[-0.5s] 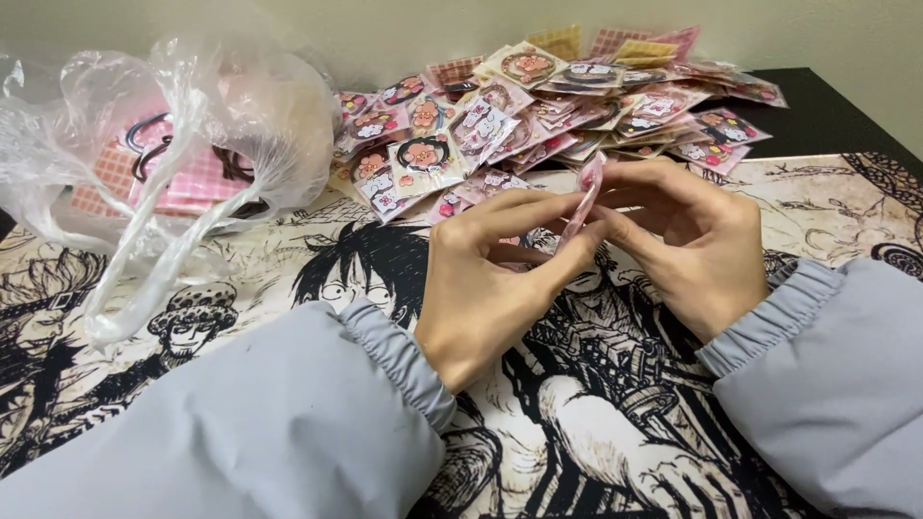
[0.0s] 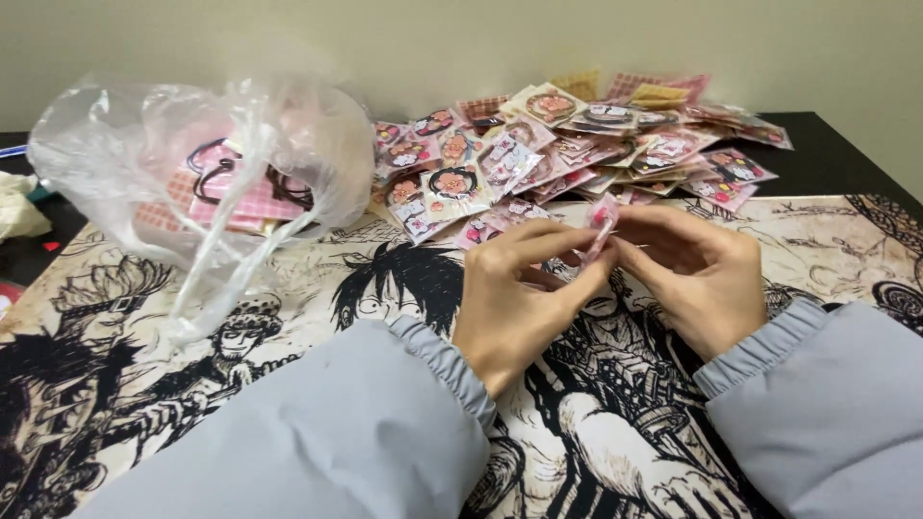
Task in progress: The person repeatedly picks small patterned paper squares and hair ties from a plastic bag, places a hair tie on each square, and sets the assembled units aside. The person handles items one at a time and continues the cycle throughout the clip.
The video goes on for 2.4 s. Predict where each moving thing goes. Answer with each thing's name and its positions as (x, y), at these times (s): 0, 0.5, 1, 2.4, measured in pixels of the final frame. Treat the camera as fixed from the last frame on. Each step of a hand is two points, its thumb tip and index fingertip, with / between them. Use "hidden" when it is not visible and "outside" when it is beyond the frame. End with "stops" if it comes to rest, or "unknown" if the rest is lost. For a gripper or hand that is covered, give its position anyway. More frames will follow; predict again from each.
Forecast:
left hand: (608, 266)/(599, 231) (610, 266)/(603, 232) (598, 254)/(603, 231) (563, 233)/(560, 216)
right hand: (612, 254)/(612, 210) (611, 253)/(610, 213) (609, 251)/(604, 217) (661, 223)/(666, 213)

